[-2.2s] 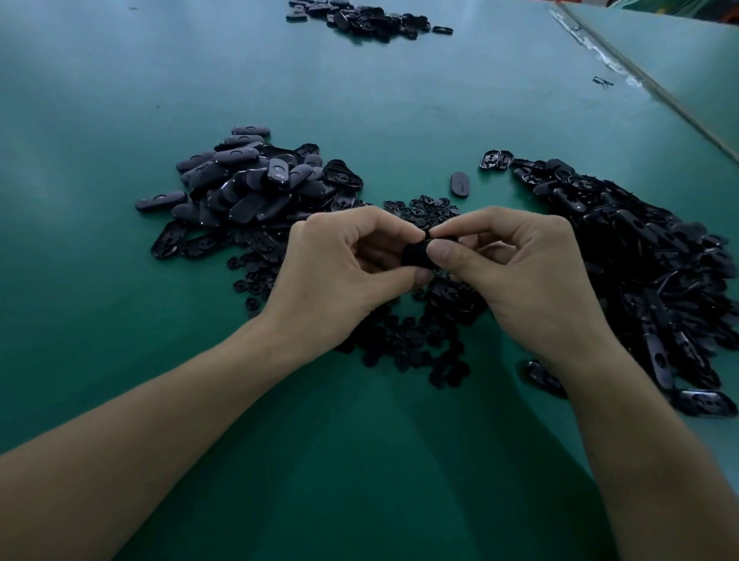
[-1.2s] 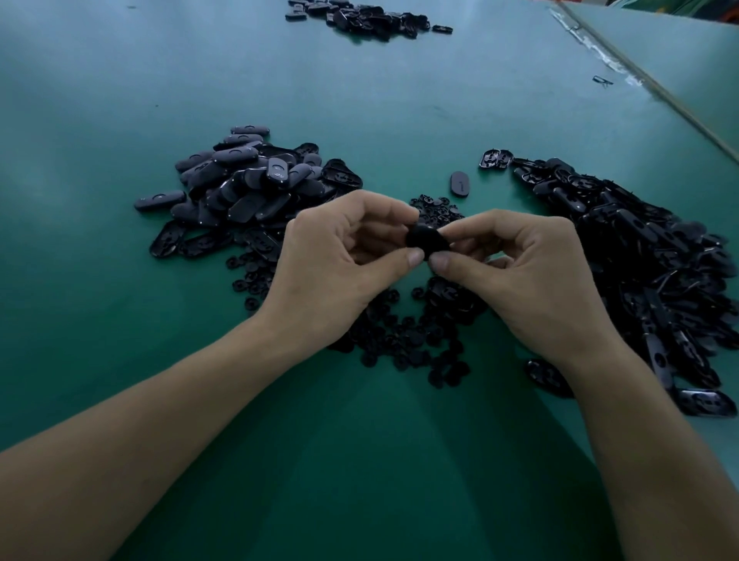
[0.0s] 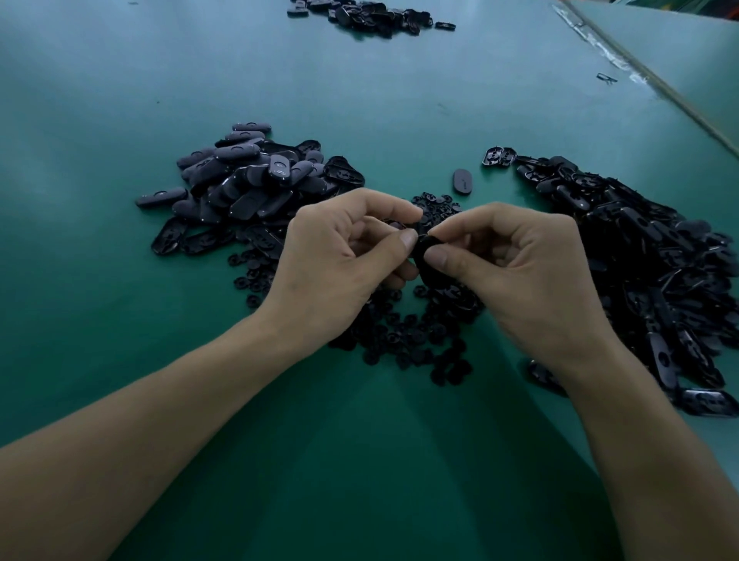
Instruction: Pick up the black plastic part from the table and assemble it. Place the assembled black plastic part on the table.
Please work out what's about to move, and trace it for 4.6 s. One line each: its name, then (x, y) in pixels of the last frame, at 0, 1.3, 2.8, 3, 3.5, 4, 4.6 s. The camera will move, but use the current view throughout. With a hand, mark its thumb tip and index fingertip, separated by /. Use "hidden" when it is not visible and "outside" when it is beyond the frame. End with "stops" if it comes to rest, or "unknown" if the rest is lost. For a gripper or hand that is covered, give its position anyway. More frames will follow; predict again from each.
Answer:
black oval plastic part: (431, 259) (406, 225) (407, 227) (408, 227) (408, 226) (409, 230) (418, 229)
left hand: (409, 234)/(417, 219) (373, 215)/(412, 198) (393, 231)/(406, 211) (395, 230)/(407, 209) (393, 231)/(403, 207) (398, 236)/(406, 212) (402, 233)/(407, 209)
right hand: (423, 255)/(432, 239) (434, 219)/(422, 243) (459, 255)/(461, 257) (462, 256)/(464, 258) (449, 220)/(449, 229) (438, 234)/(425, 210) (441, 233)/(441, 218)

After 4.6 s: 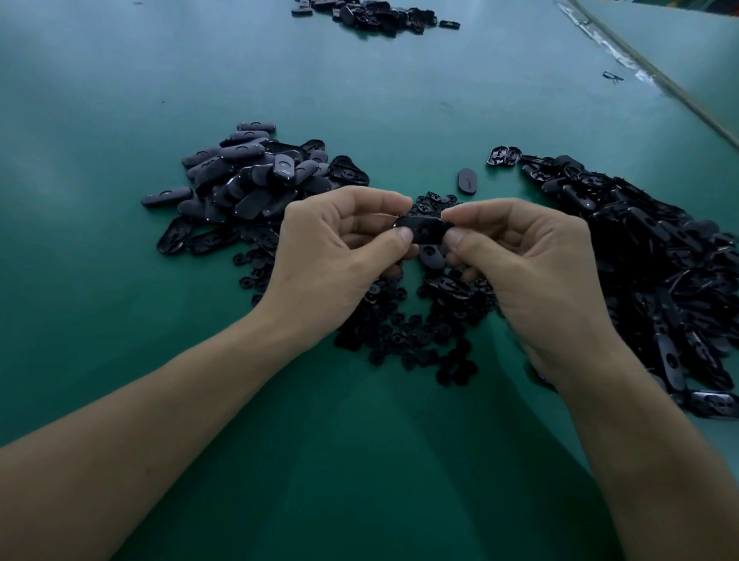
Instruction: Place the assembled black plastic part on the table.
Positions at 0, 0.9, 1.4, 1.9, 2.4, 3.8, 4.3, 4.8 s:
black oval plastic part: (421, 229) (418, 236) (410, 236) (396, 223) (406, 223) (401, 222) (411, 227) (419, 231)
left hand: (405, 234)/(410, 209) (416, 247)/(422, 220) (417, 248)/(424, 223) (411, 230)/(411, 209) (407, 232)/(412, 211) (405, 231)/(403, 209) (405, 238)/(413, 216) (420, 248)/(424, 225)
right hand: (444, 233)/(445, 218) (425, 244)/(428, 235) (420, 243)/(422, 235) (415, 241)/(408, 210) (424, 233)/(417, 200) (423, 237)/(420, 220) (425, 235)/(415, 224) (428, 234)/(443, 238)

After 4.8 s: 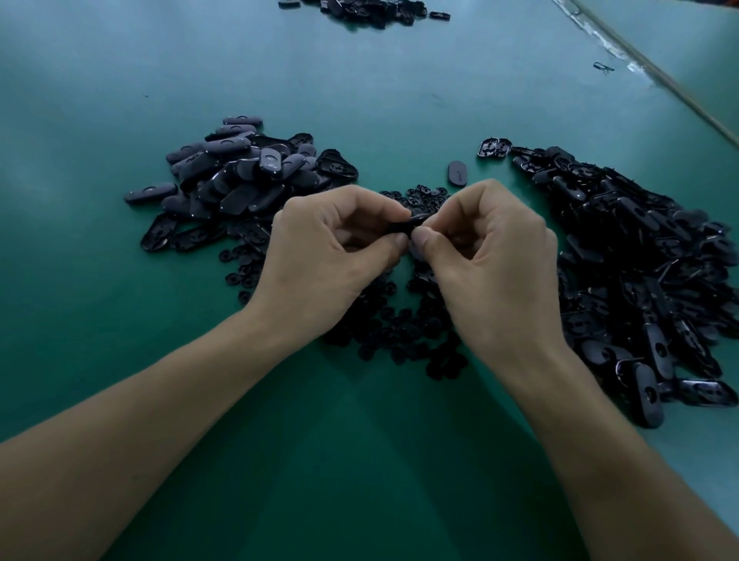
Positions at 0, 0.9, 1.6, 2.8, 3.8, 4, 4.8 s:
left hand: (407, 242)/(411, 219) (402, 238)/(399, 210) (381, 218)/(385, 205) (387, 224)/(391, 201) (404, 247)/(414, 218) (407, 248)/(416, 219) (404, 236)/(402, 208)
right hand: (415, 228)/(430, 232) (414, 240)/(406, 211) (434, 217)/(429, 201) (433, 221)/(433, 201) (419, 231)/(442, 234) (421, 232)/(448, 245) (418, 226)/(416, 194)

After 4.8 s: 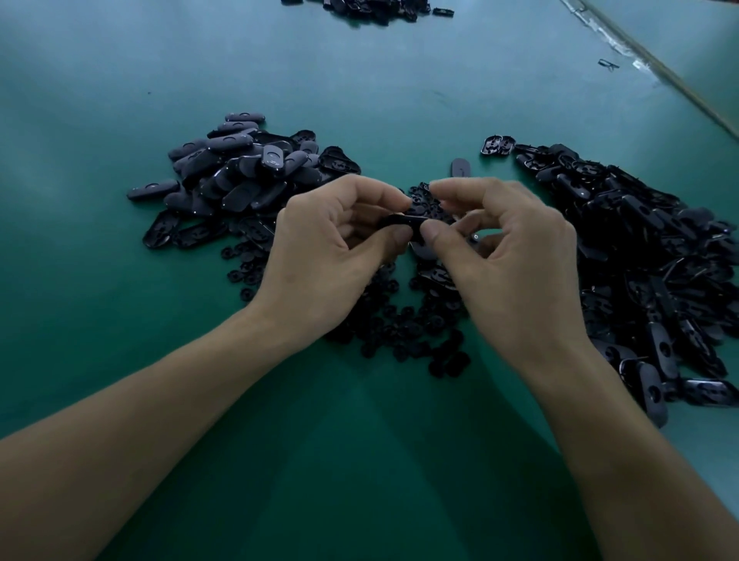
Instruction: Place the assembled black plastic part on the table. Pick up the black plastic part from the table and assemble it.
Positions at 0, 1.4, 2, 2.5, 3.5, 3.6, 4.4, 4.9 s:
black oval plastic part: (406, 223) (394, 211) (395, 215) (407, 219) (395, 218) (379, 197) (257, 150) (250, 167)
black oval plastic part: hidden hidden hidden hidden hidden hidden (446, 231) (421, 235)
left hand: (411, 233)/(409, 204) (398, 224)/(395, 205) (405, 228)/(403, 206) (408, 231)/(407, 207) (389, 220)/(396, 200) (370, 203)/(382, 188) (340, 189)/(266, 133) (410, 218)/(416, 206)
right hand: (424, 222)/(423, 190) (416, 222)/(413, 204) (411, 228)/(399, 211) (416, 232)/(412, 205) (462, 214)/(448, 187) (490, 214)/(475, 194) (450, 225)/(443, 226) (428, 237)/(419, 218)

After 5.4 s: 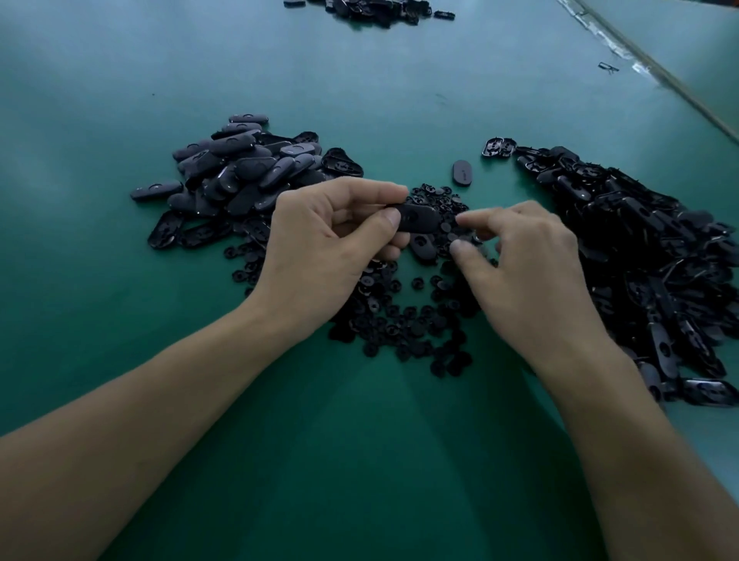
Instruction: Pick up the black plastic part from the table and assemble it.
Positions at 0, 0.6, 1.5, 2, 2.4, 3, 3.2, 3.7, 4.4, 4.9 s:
left hand: (390, 215)/(403, 197) (388, 219)/(395, 204) (396, 229)/(405, 214) (404, 235)/(413, 213) (407, 237)/(416, 214) (407, 239)/(419, 212) (406, 235)/(414, 208) (410, 239)/(422, 213) (396, 221)/(402, 198) (401, 222)/(408, 194)
right hand: (457, 235)/(458, 214) (466, 231)/(450, 221) (443, 219)/(444, 197) (423, 230)/(422, 219) (423, 232)/(424, 230) (423, 237)/(418, 234) (421, 230)/(422, 219) (421, 236)/(418, 228) (431, 218)/(436, 206) (423, 223)/(423, 213)

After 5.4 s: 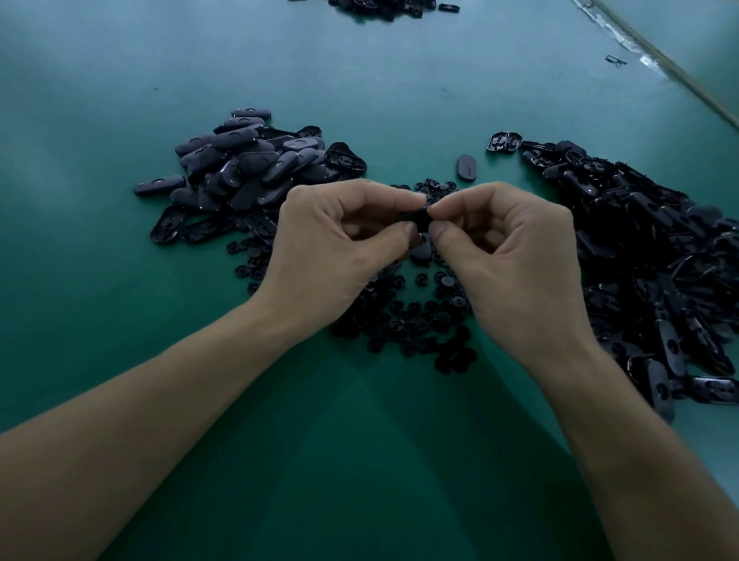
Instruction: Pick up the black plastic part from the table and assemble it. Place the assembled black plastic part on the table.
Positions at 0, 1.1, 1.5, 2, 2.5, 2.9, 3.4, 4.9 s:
black oval plastic part: (418, 217) (402, 212) (414, 216) (417, 220) (412, 221) (351, 165) hidden hidden
dark oval plastic shell with hole: (421, 246) (421, 246) (421, 246) (421, 246) (421, 246) (422, 236) (439, 245) (397, 197)
left hand: (412, 228)/(424, 200) (410, 224)/(409, 204) (416, 230)/(413, 202) (419, 235)/(418, 205) (409, 226)/(410, 198) (368, 190)/(348, 146) (350, 185)/(264, 112) (377, 189)/(392, 180)
right hand: (429, 222)/(429, 213) (419, 221)/(422, 211) (424, 230)/(425, 203) (426, 230)/(424, 230) (445, 213)/(430, 206) (418, 238)/(438, 224) (425, 241)/(426, 237) (437, 241)/(439, 240)

